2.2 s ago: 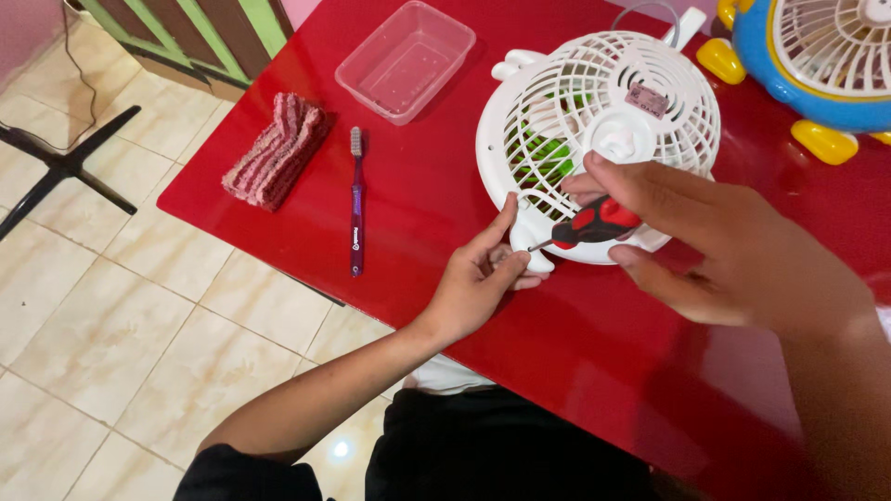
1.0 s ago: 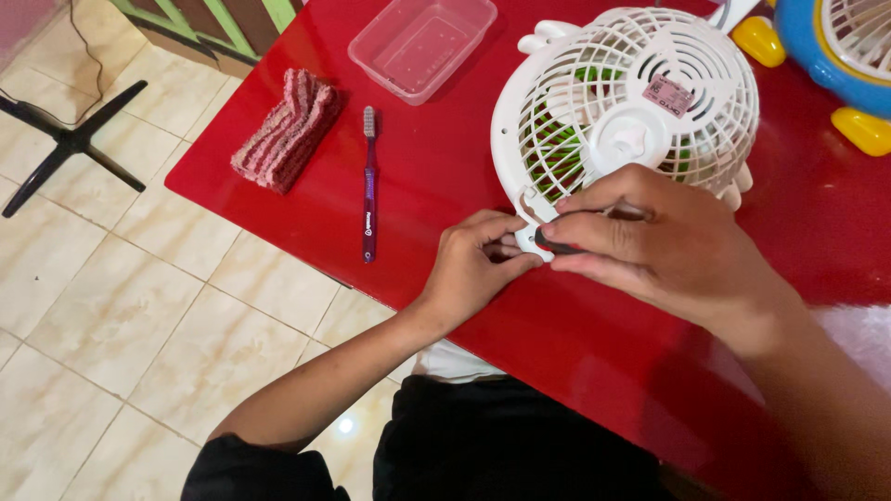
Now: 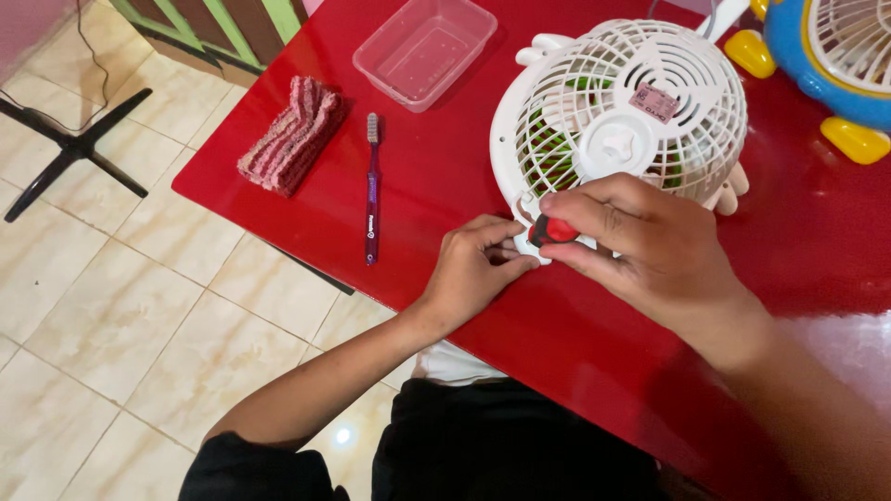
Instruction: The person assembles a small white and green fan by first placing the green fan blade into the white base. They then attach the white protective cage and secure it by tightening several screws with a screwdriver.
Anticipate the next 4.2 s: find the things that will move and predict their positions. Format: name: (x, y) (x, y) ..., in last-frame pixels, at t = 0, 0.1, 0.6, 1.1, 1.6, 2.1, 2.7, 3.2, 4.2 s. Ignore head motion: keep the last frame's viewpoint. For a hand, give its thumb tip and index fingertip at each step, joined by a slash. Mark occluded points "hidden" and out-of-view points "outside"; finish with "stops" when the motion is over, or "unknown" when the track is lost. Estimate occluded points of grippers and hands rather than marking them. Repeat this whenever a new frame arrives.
white and green fan: (618, 139) (614, 140) (613, 139) (614, 135) (614, 140) (613, 141) (629, 131) (596, 156) (607, 131)
red and black screwdriver: (551, 231) (551, 231) (554, 238) (556, 234) (560, 232) (565, 214) (667, 186) (637, 186) (520, 78)
left hand: (530, 262)/(526, 228) (530, 259)/(530, 224) (529, 261)/(527, 227) (533, 259)/(529, 224) (533, 257)/(528, 226) (533, 258)/(526, 226) (541, 253)/(536, 218) (518, 213)/(508, 208) (401, 115)/(391, 88)
right hand: (550, 255)/(548, 209) (548, 252)/(552, 205) (571, 260)/(553, 230) (572, 256)/(548, 221) (578, 254)/(544, 217) (549, 230)/(564, 187) (673, 206)/(708, 131) (656, 207)/(671, 130) (533, 96)/(545, 42)

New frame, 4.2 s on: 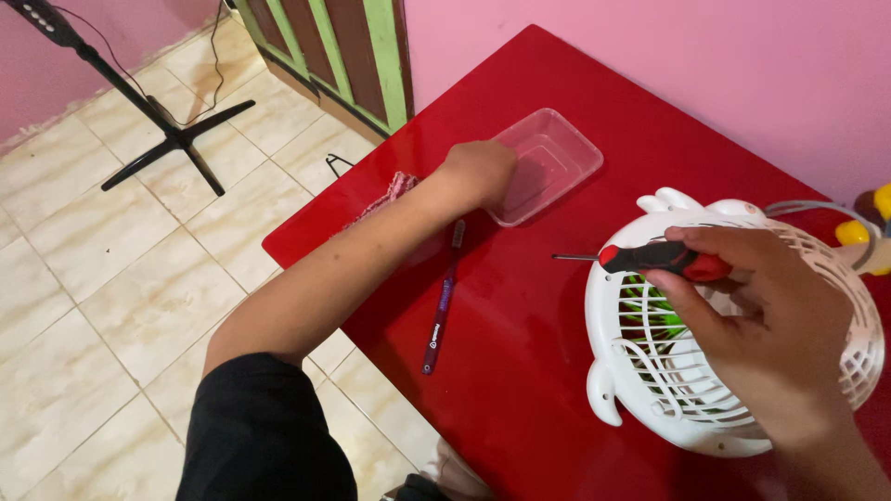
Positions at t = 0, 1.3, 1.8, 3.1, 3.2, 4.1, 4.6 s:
white and green fan: (724, 323) (724, 323) (724, 323) (702, 325) (702, 322) (706, 320) (713, 321)
red and black screwdriver: (647, 257) (718, 310) (765, 298) (702, 259) (693, 256) (667, 261) (659, 257)
left hand: (495, 210)/(493, 183) (494, 209)/(500, 194) (581, 250)/(597, 245) (576, 281)/(591, 239) (578, 285)/(593, 239) (581, 294)/(603, 241) (581, 296)/(605, 248)
right hand: (657, 278)/(686, 235) (731, 325)/(769, 289) (786, 321)/(844, 278) (692, 281)/(734, 220) (687, 281)/(724, 222) (646, 295)/(685, 218) (645, 286)/(657, 224)

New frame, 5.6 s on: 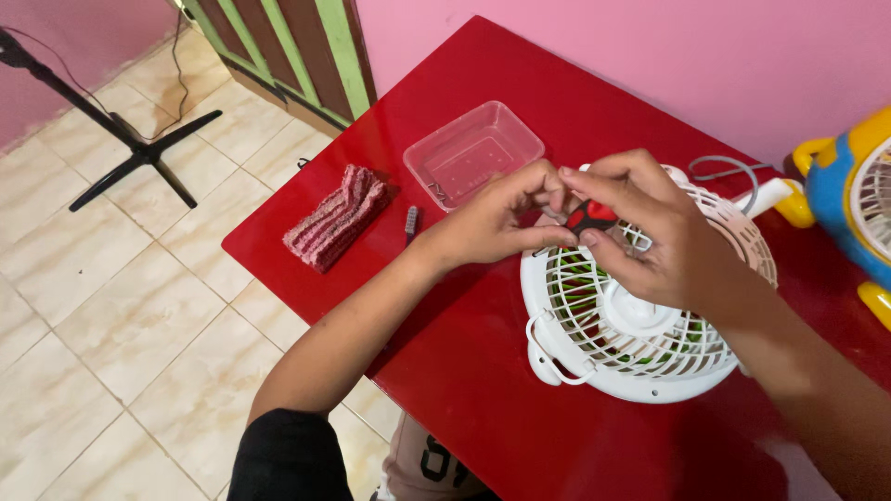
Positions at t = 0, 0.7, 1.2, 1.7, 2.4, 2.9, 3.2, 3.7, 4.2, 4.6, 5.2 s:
red and black screwdriver: (588, 217) (552, 193) (549, 208) (541, 211) (540, 208) (569, 198) (551, 209) (552, 201) stops
left hand: (568, 237)/(552, 212) (537, 235)/(552, 179) (547, 237)/(566, 200) (536, 238)/(560, 207) (550, 239)/(564, 213) (556, 227)/(560, 177) (547, 225)/(553, 189) (553, 223)/(541, 184) (561, 230)/(552, 191) (549, 228)/(539, 192) (554, 232)/(547, 202)
right hand: (581, 239)/(563, 176) (544, 217)/(540, 171) (555, 226)/(547, 200) (554, 227)/(525, 195) (544, 223)/(522, 188) (548, 211)/(560, 183) (545, 217)/(525, 194) (537, 205)/(544, 171) (547, 218)/(547, 179) (559, 216)/(541, 180) (544, 226)/(543, 185)

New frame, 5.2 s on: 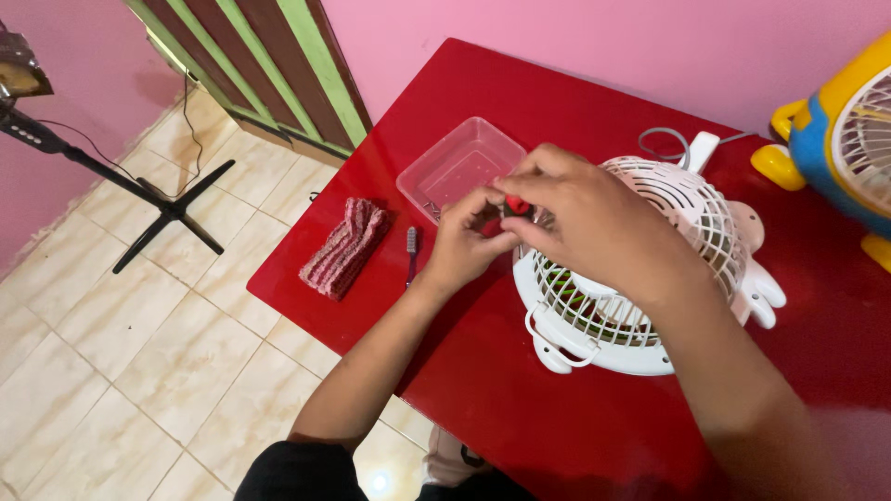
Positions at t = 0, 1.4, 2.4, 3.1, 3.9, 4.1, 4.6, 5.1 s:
red and black screwdriver: (517, 207) (508, 225) (498, 213) (493, 222) (503, 217) (503, 218) (508, 208) (519, 215)
left hand: (527, 231)/(514, 204) (523, 248)/(525, 227) (518, 247)/(511, 217) (512, 246)/(517, 193) (523, 236)/(531, 220) (522, 240)/(522, 207) (516, 243)/(529, 194) (519, 256)/(535, 211)
right hand: (507, 230)/(499, 193) (509, 240)/(488, 210) (492, 229)/(488, 199) (506, 231)/(483, 198) (508, 222)/(486, 195) (518, 228)/(499, 202) (498, 225)/(507, 191) (511, 217)/(516, 181)

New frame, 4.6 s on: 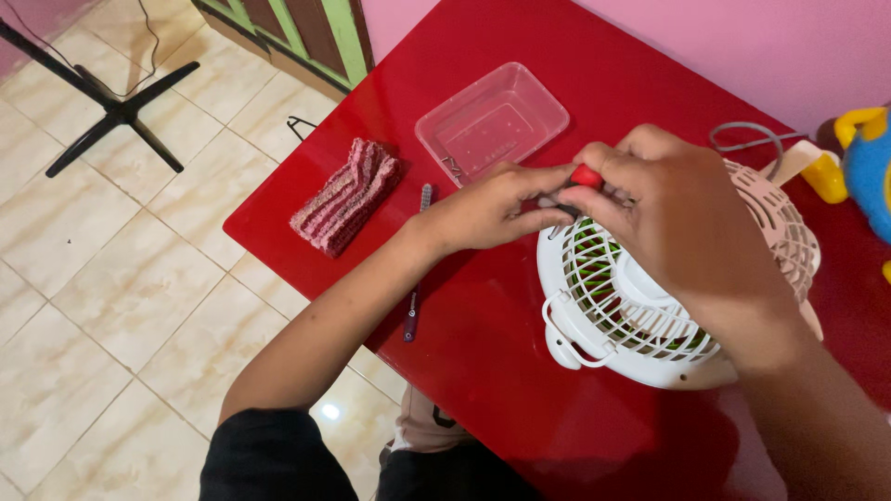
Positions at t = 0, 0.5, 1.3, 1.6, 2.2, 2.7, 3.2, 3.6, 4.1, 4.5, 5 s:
white and green fan: (674, 271) (682, 270) (709, 264) (730, 270) (749, 247) stops
red and black screwdriver: (581, 185) (606, 199) (710, 249) (689, 264) (629, 238) (680, 283) (666, 294) (665, 285) (742, 288) (821, 286) (738, 269)
left hand: (570, 224)/(597, 170) (565, 237)/(592, 189) (603, 327)/(614, 283) (600, 336)/(627, 307) (465, 150)/(464, 149) (473, 166)/(464, 154) (467, 145)/(463, 144) (472, 149)/(472, 148) (613, 264)/(634, 256) (620, 278)/(638, 267) (619, 273)/(638, 263)
right hand: (566, 203)/(582, 164) (596, 200)/(612, 157) (766, 204)/(758, 178) (712, 240)/(722, 200) (634, 247)/(663, 208) (676, 302)/(708, 256) (648, 304)/(684, 271) (645, 296)/(687, 270) (736, 306)/(781, 266) (815, 296)/(888, 255) (719, 290)/(776, 250)

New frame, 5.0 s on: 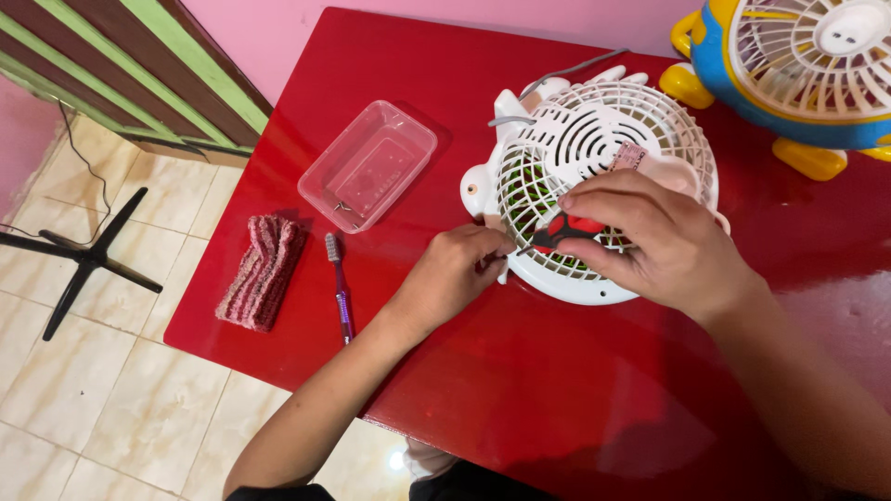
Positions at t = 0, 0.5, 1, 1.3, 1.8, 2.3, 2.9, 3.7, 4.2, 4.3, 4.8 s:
red and black screwdriver: (560, 232) (546, 241) (540, 246) (521, 253) (504, 247) (505, 246) (513, 241) (492, 243) (493, 248) (498, 240) (501, 256)
left hand: (504, 261)/(512, 247) (498, 261)/(514, 248) (505, 261)/(513, 248) (500, 262)/(512, 248) (510, 267)/(502, 227) (517, 268)/(502, 228) (528, 268)/(519, 222) (520, 262)/(497, 227) (513, 275)/(514, 235) (514, 273)/(503, 235) (512, 276)/(497, 226)
right hand: (559, 255)/(575, 207) (547, 265)/(560, 214) (537, 272)/(549, 224) (528, 270)/(510, 230) (480, 267)/(460, 234) (499, 271)/(483, 234) (512, 258)/(495, 229) (479, 255)/(469, 223) (489, 266)/(475, 237) (487, 261)/(478, 230) (508, 267)/(481, 238)

